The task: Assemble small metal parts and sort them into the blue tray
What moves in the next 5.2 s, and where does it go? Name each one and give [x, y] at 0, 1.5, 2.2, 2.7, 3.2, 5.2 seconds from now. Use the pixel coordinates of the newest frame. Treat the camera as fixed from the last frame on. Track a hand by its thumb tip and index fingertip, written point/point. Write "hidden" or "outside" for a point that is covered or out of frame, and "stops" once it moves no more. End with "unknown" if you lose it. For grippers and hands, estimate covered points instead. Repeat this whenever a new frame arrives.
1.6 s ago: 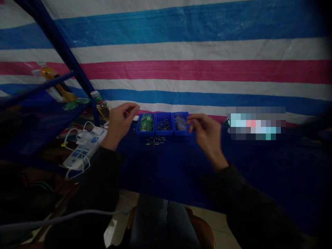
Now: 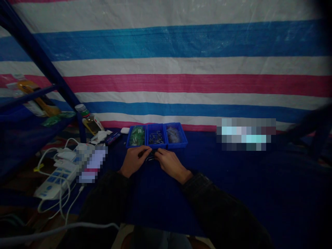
left hand: [151, 151]/[152, 151] [155, 156]/[157, 156] [155, 155]/[151, 162] [155, 155]/[153, 159] [155, 155]/[155, 157] [153, 153]/[153, 153]

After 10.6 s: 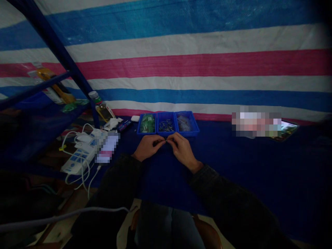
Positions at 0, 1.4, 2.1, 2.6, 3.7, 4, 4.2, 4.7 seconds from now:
left hand: [165, 143]/[166, 143] [163, 136]/[164, 134] [163, 133]/[164, 131] [165, 135]/[167, 134] [168, 140]/[170, 140] stops

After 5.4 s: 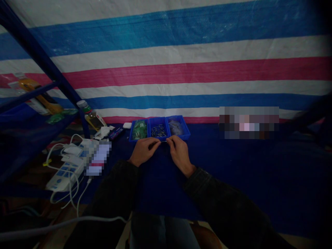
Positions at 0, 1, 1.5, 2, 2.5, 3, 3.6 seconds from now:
left hand: [160, 144]/[161, 144] [161, 145]/[163, 145] [162, 145]/[163, 145] [161, 143]/[161, 143] [152, 135]/[151, 131] [156, 139]/[158, 136] [161, 143]/[162, 142]
right hand: [168, 139]/[167, 144] [165, 143]/[162, 144] [165, 141]/[164, 146] [168, 138]/[169, 145] [161, 147]/[159, 149] [158, 151]/[156, 152] [166, 140]/[164, 142]

